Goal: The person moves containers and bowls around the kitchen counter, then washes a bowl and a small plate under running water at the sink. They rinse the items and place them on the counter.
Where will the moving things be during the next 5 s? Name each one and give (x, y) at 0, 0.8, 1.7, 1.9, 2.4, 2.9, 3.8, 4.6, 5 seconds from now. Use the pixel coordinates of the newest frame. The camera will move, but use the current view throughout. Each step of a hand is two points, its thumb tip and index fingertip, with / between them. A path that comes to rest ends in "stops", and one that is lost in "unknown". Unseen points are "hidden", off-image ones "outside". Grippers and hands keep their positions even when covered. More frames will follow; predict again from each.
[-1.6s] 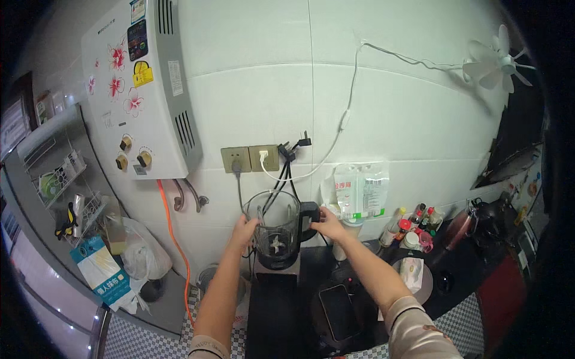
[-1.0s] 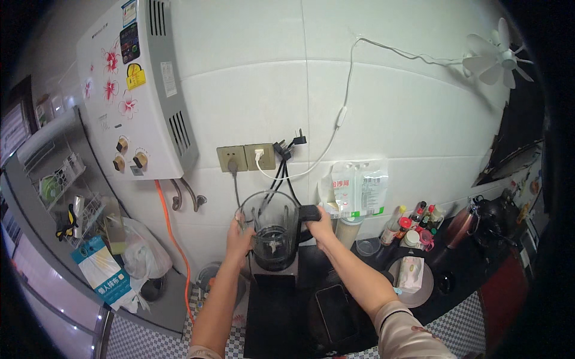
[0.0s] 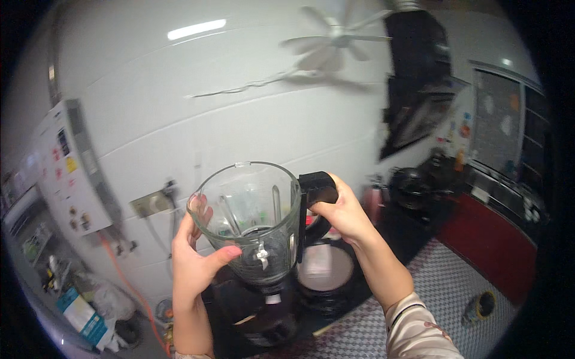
glass blender jar with black handle: (252, 224) (515, 197) (534, 199) (536, 201) (542, 211) hidden hidden hidden hidden
white bowl of red dates: hidden (525, 212) (525, 212) (525, 212) (525, 212) (525, 212) (525, 212) (508, 200) (503, 203)
metal faucet lever: hidden hidden hidden hidden hidden hidden (501, 172) (490, 178) (492, 181)
left hand: (241, 251)/(197, 198) (513, 195)/(504, 173) (530, 199)/(530, 189) (532, 202)/(534, 192) (538, 209)/(540, 203) (540, 212)/(543, 207) (517, 210)/(517, 208) (485, 182)/(486, 177) (492, 189)/(492, 185)
right hand: (309, 206)/(306, 181) (529, 202)/(532, 192) (540, 215)/(542, 210) unknown

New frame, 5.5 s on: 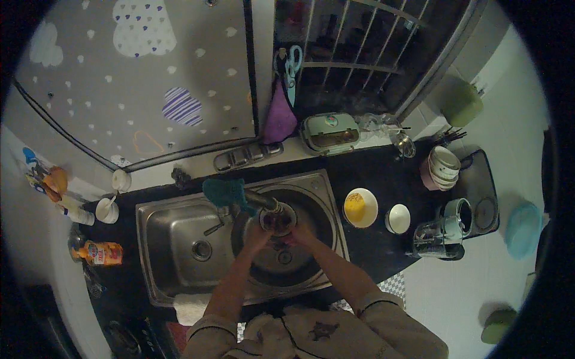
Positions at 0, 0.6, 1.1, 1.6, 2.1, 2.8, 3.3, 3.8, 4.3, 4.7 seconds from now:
white bowl of red dates: (278, 219) (278, 227) (277, 231) (277, 229) (276, 227) (281, 226) (287, 221) (283, 224) (299, 251) (318, 265)
left hand: (272, 228)/(266, 214) (275, 239)/(267, 225) (276, 241)/(263, 226) (276, 242)/(273, 230) (271, 237)/(265, 226) (273, 235)/(268, 224) (223, 241)/(221, 235) (194, 228)/(199, 225) (262, 250)/(262, 246) (315, 272)/(310, 252)
right hand: (284, 228)/(284, 230) (284, 233)/(283, 223) (279, 239)/(275, 231) (276, 239)/(272, 228) (290, 235)/(291, 225) (295, 232)/(293, 221) (296, 230)/(300, 217) (294, 230)/(299, 219) (312, 256)/(313, 243) (332, 267)/(334, 250)

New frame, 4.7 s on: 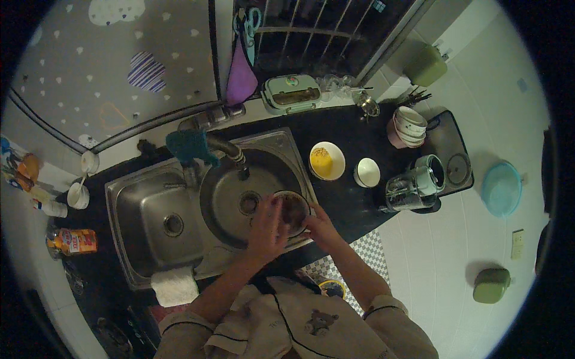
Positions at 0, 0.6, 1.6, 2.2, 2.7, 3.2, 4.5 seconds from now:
white bowl of red dates: (288, 214) (289, 203) (287, 201) (285, 200) (290, 195) (282, 191) (274, 191)
left hand: (287, 223)/(278, 201) (311, 215)/(292, 193) (307, 214)/(291, 193) (305, 213)/(289, 193) (308, 209)/(295, 186) (287, 216)/(297, 188) (297, 202)/(275, 180)
right hand: (305, 220)/(305, 204) (308, 215)/(313, 200) (304, 211)/(312, 195) (300, 209)/(309, 192) (302, 208)/(312, 184) (290, 208)/(295, 177) (291, 201)/(298, 179)

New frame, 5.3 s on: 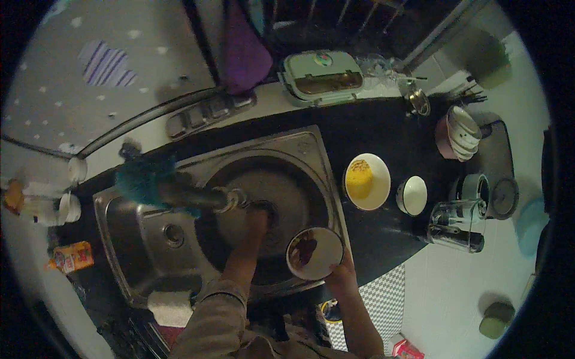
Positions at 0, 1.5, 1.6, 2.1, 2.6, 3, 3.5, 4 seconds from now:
white bowl of red dates: (314, 253) (314, 258) (313, 261) (300, 253) (293, 242) (264, 215) (259, 217) (255, 212)
metal faucet lever: (154, 214) (154, 214) (154, 214) (154, 214) (154, 214) (167, 214) stops
curved metal faucet spout: (205, 198) (205, 198) (205, 198) (221, 177) (215, 204) stops
left hand: (264, 217)/(263, 215) (248, 210)/(245, 206) (241, 211)/(241, 207) (235, 192)/(238, 189) (190, 217)/(189, 207) (169, 219)/(171, 210) (355, 206)/(358, 191) (255, 233)/(253, 225)
right hand: (331, 268)/(335, 245) (333, 273)/(336, 249) (331, 277)/(336, 253) (319, 269)/(323, 250) (309, 253)/(314, 239) (277, 228)/(283, 214) (267, 232)/(273, 213) (266, 221)/(268, 208)

